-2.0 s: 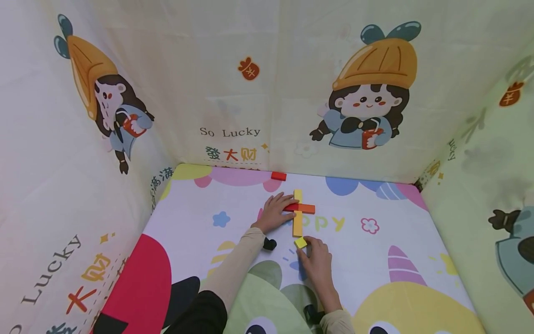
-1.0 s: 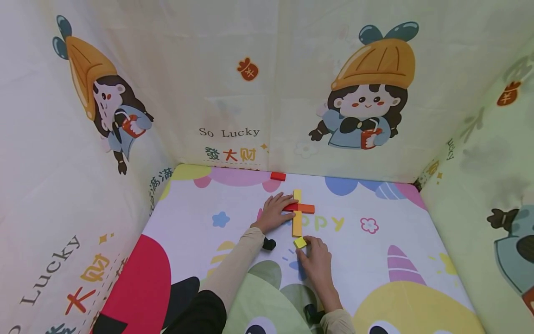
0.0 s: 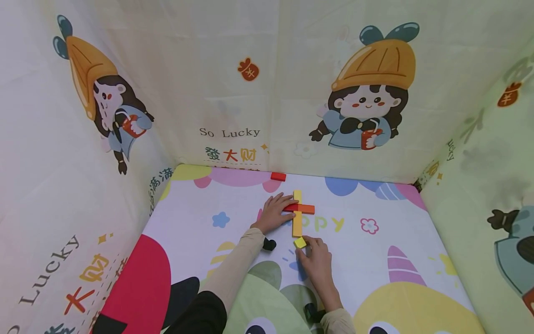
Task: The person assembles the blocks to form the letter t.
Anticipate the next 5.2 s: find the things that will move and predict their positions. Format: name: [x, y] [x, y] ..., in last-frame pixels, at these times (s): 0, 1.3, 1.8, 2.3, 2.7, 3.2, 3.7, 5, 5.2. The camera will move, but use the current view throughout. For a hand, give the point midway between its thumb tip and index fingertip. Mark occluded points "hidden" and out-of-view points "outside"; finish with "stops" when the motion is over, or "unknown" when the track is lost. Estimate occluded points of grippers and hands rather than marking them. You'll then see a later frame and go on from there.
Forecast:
right hand: [300, 246] [303, 244] [304, 231] [305, 215] [302, 204] [297, 192] [288, 187] [283, 178] [283, 179]

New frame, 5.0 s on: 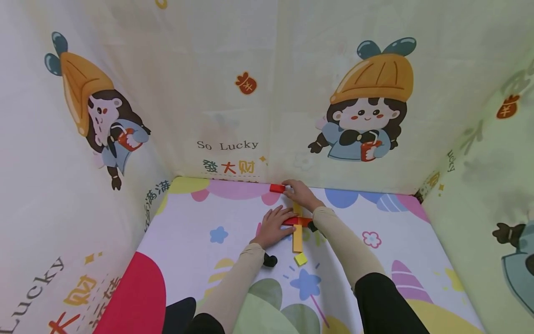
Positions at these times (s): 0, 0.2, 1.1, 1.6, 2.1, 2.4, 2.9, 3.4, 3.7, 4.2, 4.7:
red rectangular block: [277, 188] [277, 188] [277, 188] [281, 187] [288, 188] [290, 191] [296, 197] [304, 202] [306, 208] [311, 218] [317, 226]
right hand: [282, 190] [282, 190] [282, 190] [286, 190] [293, 191] [296, 194] [303, 200] [311, 206] [313, 212] [317, 222] [324, 231]

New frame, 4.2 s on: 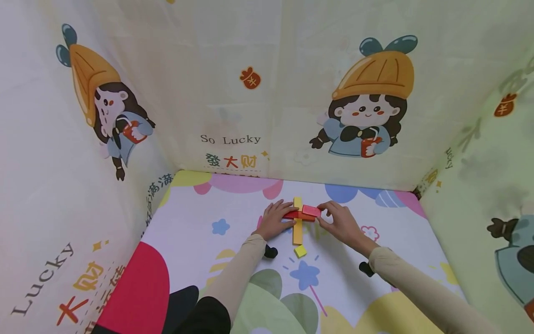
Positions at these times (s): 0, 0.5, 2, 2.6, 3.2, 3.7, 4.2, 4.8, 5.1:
red rectangular block: [311, 212] [317, 219] [318, 251] [318, 255] stops
right hand: [318, 216] [324, 224] [326, 256] [325, 260] [325, 263] [324, 263] [324, 263] [321, 262] [320, 262]

